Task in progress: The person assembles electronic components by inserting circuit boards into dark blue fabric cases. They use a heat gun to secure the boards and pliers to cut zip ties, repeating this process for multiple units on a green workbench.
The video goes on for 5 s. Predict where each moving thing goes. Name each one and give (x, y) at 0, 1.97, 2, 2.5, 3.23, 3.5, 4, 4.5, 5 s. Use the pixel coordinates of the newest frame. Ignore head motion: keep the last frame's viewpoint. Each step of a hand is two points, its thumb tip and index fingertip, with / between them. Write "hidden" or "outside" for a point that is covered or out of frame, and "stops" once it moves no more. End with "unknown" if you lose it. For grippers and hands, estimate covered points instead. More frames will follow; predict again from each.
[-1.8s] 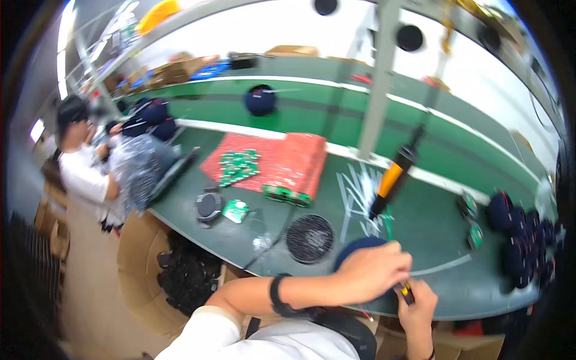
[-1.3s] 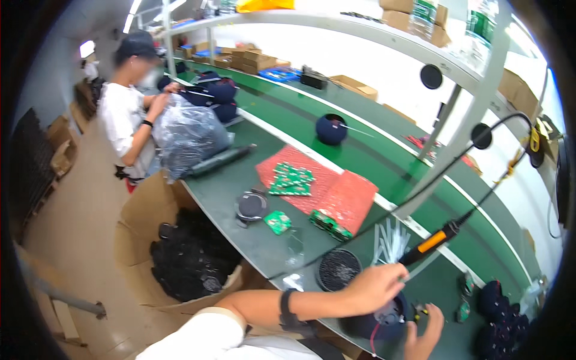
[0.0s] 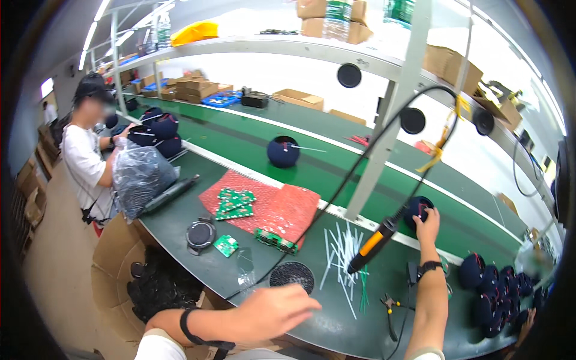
dark blue fabric case: (418, 212) (457, 239) stops
dark blue fabric case: (284, 151) (369, 319) (372, 319) (379, 320) (384, 318) (395, 325) (376, 319) (438, 264) (392, 199)
yellow and black cutting pliers: (392, 310) (399, 332) (399, 335) (382, 347) (369, 344) (373, 338) (391, 319) stops
white zip tie: (309, 148) (398, 325) (399, 326) (403, 332) (405, 332) (408, 304) hidden hidden hidden
left hand: (307, 316)/(313, 307) (352, 343)/(372, 320) (356, 341)/(377, 318) (355, 341)/(373, 327) (362, 339)/(373, 328) (372, 314)/(373, 311) (333, 278)/(322, 277) (301, 332)/(297, 328) (308, 328)/(303, 325)
right hand: (415, 219)/(426, 210) (382, 340)/(401, 328) (379, 345)/(398, 334) (363, 353)/(377, 341) (358, 349)/(371, 338) (364, 341)/(378, 334) (343, 350)/(363, 329) (392, 284)/(418, 269) (387, 209)/(401, 197)

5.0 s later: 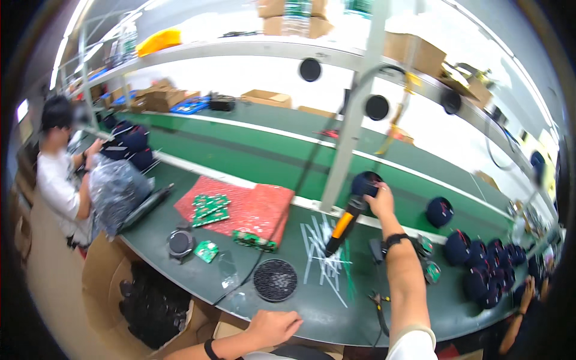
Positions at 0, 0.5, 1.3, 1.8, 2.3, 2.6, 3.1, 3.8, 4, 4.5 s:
dark blue fabric case: (367, 187) (399, 207) stops
round black plastic cover: (180, 242) (180, 242) (196, 255) (287, 318) (320, 312) stops
small green circuit board: (206, 251) (206, 251) (206, 251) (206, 251) (206, 251) (216, 249) (222, 252) stops
left hand: (301, 323)/(296, 322) (310, 326)/(304, 323) (205, 267)/(191, 252) (274, 312)/(275, 310) (215, 260)/(216, 245) (215, 254)/(216, 238) (251, 316)/(275, 310) (265, 289)/(288, 282) (273, 278)/(298, 270) (219, 234)/(221, 213)
right hand: (365, 198)/(377, 184) (373, 245)/(374, 236) (331, 323)/(333, 321) (301, 324)/(299, 312) (353, 353)/(352, 341) outside outside unknown

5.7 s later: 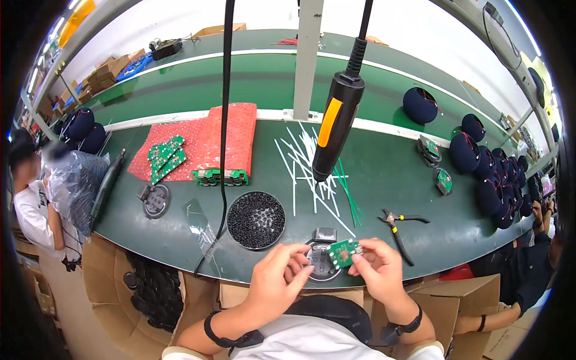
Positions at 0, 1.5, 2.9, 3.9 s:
round black plastic cover: (322, 259) (334, 254) (335, 271) (334, 274)
small green circuit board: (345, 253) (345, 247) (336, 265) hidden
left hand: (310, 272)/(307, 251) (319, 280)/(322, 251) (326, 278)/(328, 256) (328, 279)/(330, 259)
right hand: (352, 259)/(352, 246) (353, 254)/(353, 243) (336, 275)/(335, 258) (337, 276)/(334, 261)

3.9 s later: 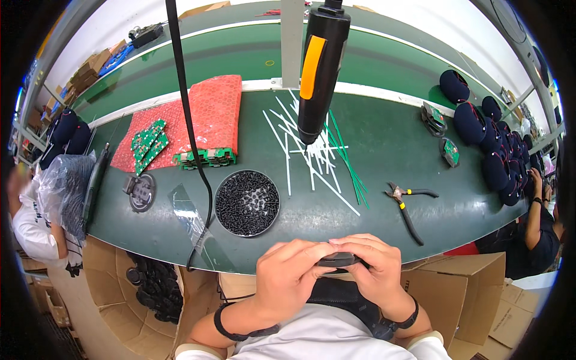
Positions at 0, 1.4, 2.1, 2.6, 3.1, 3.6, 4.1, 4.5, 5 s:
round black plastic cover: (338, 260) (329, 262) (322, 238) (322, 237) (322, 235) (323, 239) stops
small green circuit board: hidden (330, 248) (323, 239) (322, 243) stops
black and orange electric screwdriver: (320, 74) (320, 74) (320, 74) (320, 74) (320, 74) (316, 73) (382, 151) (408, 175) (407, 191)
left hand: (331, 266)/(333, 244) (333, 269)/(327, 249) (316, 264)/(321, 248) (323, 280)/(318, 257) (283, 245)/(282, 236) (248, 206)/(242, 206) (285, 238)/(287, 232) (307, 243)/(311, 233) (308, 245)/(311, 235)
right hand: (341, 260)/(337, 245) (343, 259)/(334, 248) (346, 251)/(336, 243) (332, 250)/(335, 228) (339, 246)/(341, 226) (296, 125)/(309, 87) (323, 192)/(321, 143) (333, 209)/(343, 172) (319, 212)/(339, 182)

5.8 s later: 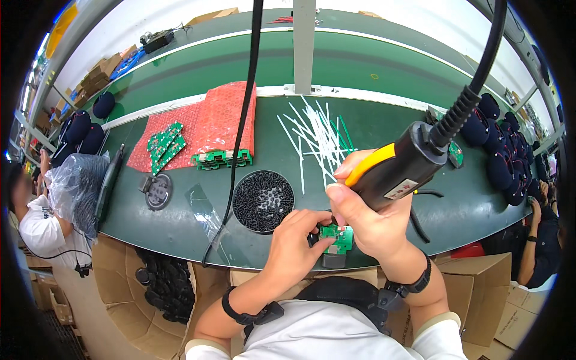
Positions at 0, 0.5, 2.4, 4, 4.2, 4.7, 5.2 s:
round black plastic cover: (335, 241) (335, 241) (444, 118) hidden hidden hidden hidden
small green circuit board: (337, 238) (336, 240) (446, 116) hidden hidden hidden hidden
black and orange electric screwdriver: (393, 173) (387, 175) (290, 58) stops
stack of black covers with circuit boards: (433, 115) (433, 115) (433, 115) (540, 165) (526, 198) (523, 208) (532, 207)
left hand: (330, 241)/(330, 219) (331, 241)/(330, 218) (322, 243)/(327, 239) (319, 242)/(324, 237) (318, 240)/(323, 237) (324, 238)/(328, 234) (328, 236)/(332, 232)
right hand: (329, 192)/(344, 169) (320, 198)/(341, 177) (456, 130)/(459, 123) (527, 158)/(540, 166) (521, 199)/(531, 206) (523, 206)/(531, 207) (440, 168)/(453, 154)

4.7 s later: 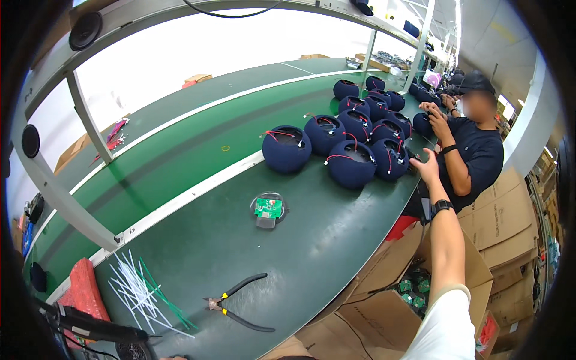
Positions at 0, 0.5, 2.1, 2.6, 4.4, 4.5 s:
round black plastic cover: (93, 359) (93, 359) (93, 359) (93, 359) outside outside
green circuit board strip: hidden hidden (79, 339) (79, 339) (211, 337) (210, 338)
left hand: outside/(184, 359) outside/(184, 358) outside outside outside outside
right hand: (414, 156)/(425, 147) (265, 230)/(272, 203) (345, 186)/(344, 185) (251, 340)/(251, 339) (203, 349)/(190, 332) (202, 350)/(189, 334)

